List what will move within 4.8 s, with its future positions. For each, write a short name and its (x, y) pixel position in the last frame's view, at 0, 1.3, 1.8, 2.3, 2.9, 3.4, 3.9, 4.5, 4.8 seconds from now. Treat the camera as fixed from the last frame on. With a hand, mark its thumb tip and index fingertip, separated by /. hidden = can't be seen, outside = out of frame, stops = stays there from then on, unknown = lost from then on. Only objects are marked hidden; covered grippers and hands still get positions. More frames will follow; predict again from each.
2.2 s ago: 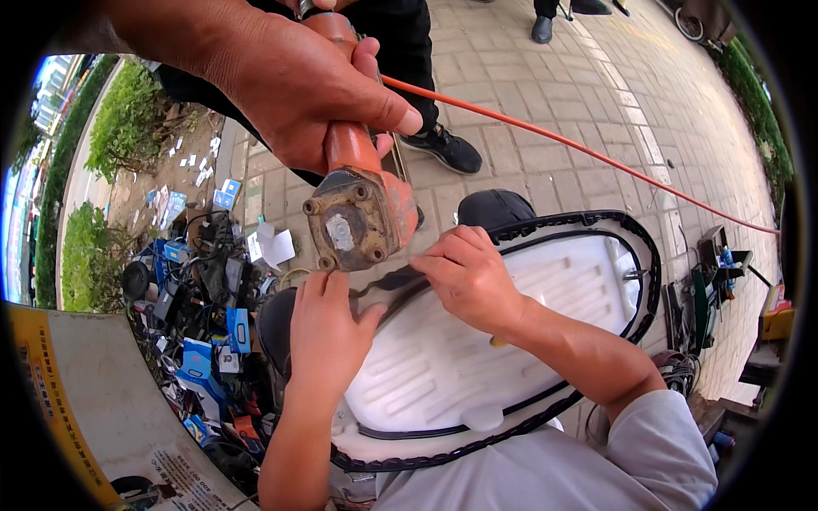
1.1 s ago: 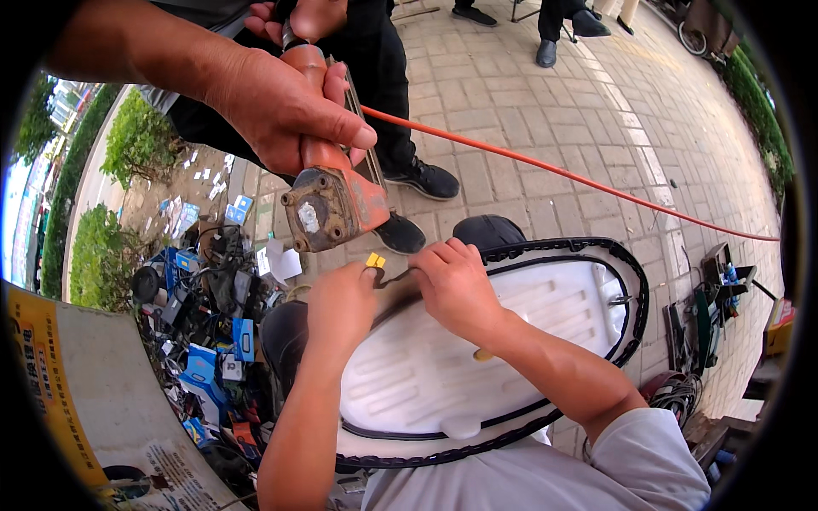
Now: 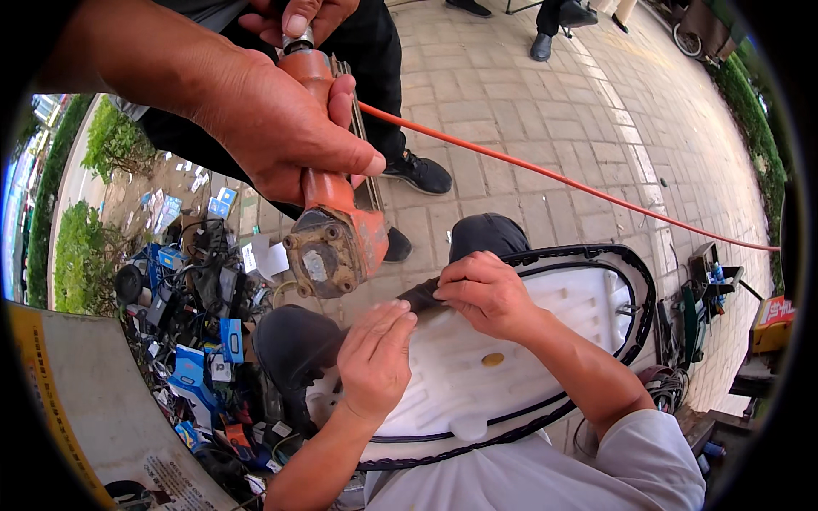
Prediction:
left hand: (409, 326)/(409, 316) (406, 347)/(407, 340) (402, 352)/(409, 333) (405, 337)/(414, 325) (393, 316)/(391, 296) (400, 330)/(399, 317) (392, 329)/(396, 319) (388, 324)/(397, 310) (389, 324)/(398, 313)
right hand: (449, 300)/(440, 295) (469, 318)/(461, 311) (478, 308)/(469, 298) (478, 300)/(465, 288) (463, 295)/(449, 286) stops

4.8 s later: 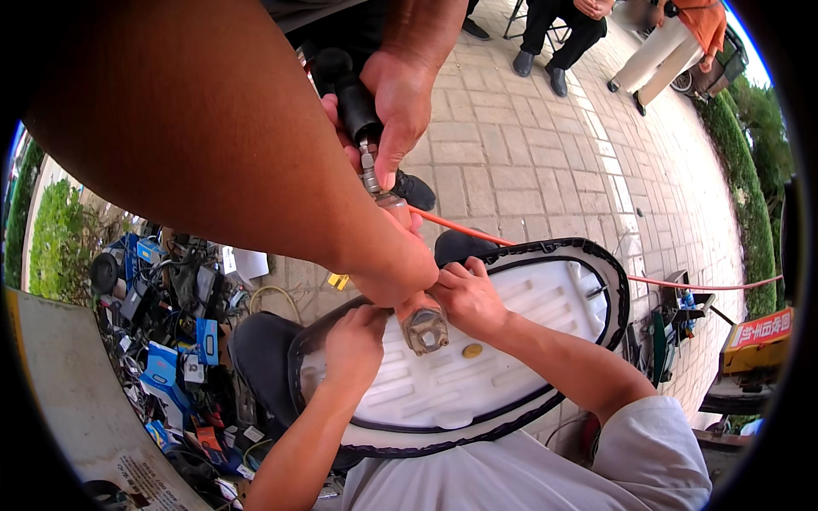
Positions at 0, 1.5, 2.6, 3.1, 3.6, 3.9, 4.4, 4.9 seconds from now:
left hand: (374, 327)/(383, 317) (376, 322)/(380, 318) (387, 334)/(391, 326) (395, 332)/(399, 318) (396, 330)/(394, 321) (399, 324)/(401, 311) (399, 330)/(401, 324) (402, 336)/(401, 328)

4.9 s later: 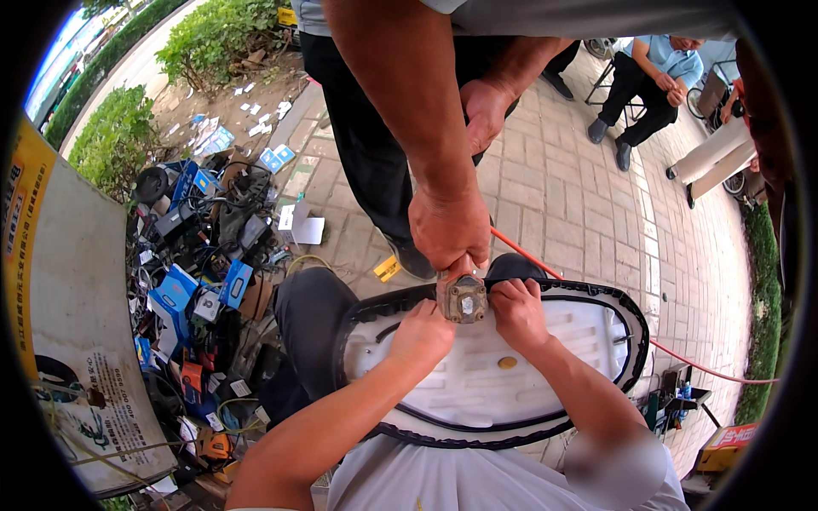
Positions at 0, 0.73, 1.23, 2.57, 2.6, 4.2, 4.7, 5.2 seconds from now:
left hand: (442, 330)/(443, 323) (448, 340)/(449, 311) (453, 343)/(457, 316) (457, 350)/(458, 323) (456, 351)/(459, 324) (435, 358)/(435, 311) (436, 358)/(436, 314) (446, 358)/(443, 310)
right hand: (495, 305)/(489, 300) (496, 305)/(488, 299) (498, 307)/(490, 301) (499, 307)/(492, 302) (499, 307)/(492, 302) (477, 318)/(474, 311) (473, 318)/(471, 309) (482, 316)/(478, 309)

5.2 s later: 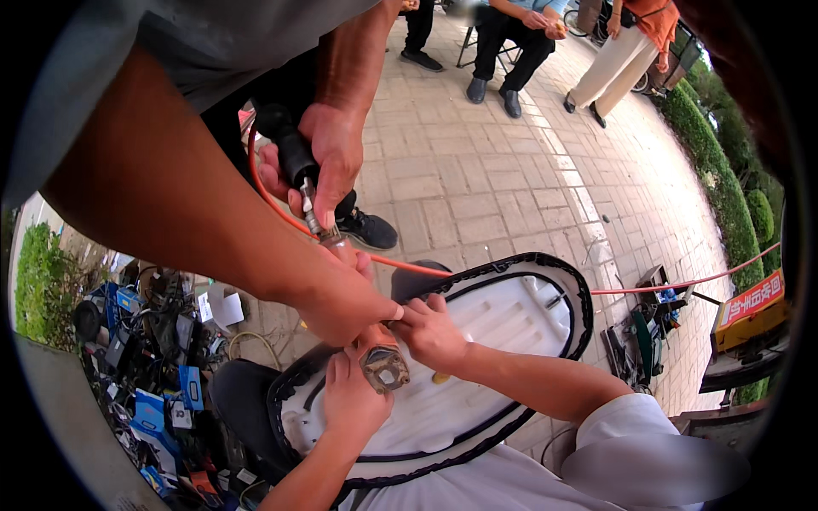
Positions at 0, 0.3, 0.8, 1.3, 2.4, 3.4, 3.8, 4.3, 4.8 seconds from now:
orange pneumatic staple gun: (374, 342) (374, 342) (374, 342) (374, 342) (374, 342) (374, 342) (374, 342) (290, 194) (255, 217)
left hand: (388, 390)/(362, 349) (400, 389)/(369, 351) (402, 387)/(371, 350) (398, 387)/(369, 349) (390, 389)/(367, 350) (391, 389)/(374, 348) (384, 384)/(367, 351) (326, 248)/(293, 204) (188, 263)/(225, 234)
right hand: (404, 338)/(397, 333) (417, 335)/(404, 328) (417, 334)/(403, 325) (416, 334)/(402, 324) (404, 340)/(400, 330) (408, 341)/(402, 332) (415, 332)/(406, 325) (411, 183)/(395, 136) (408, 218)/(404, 102)

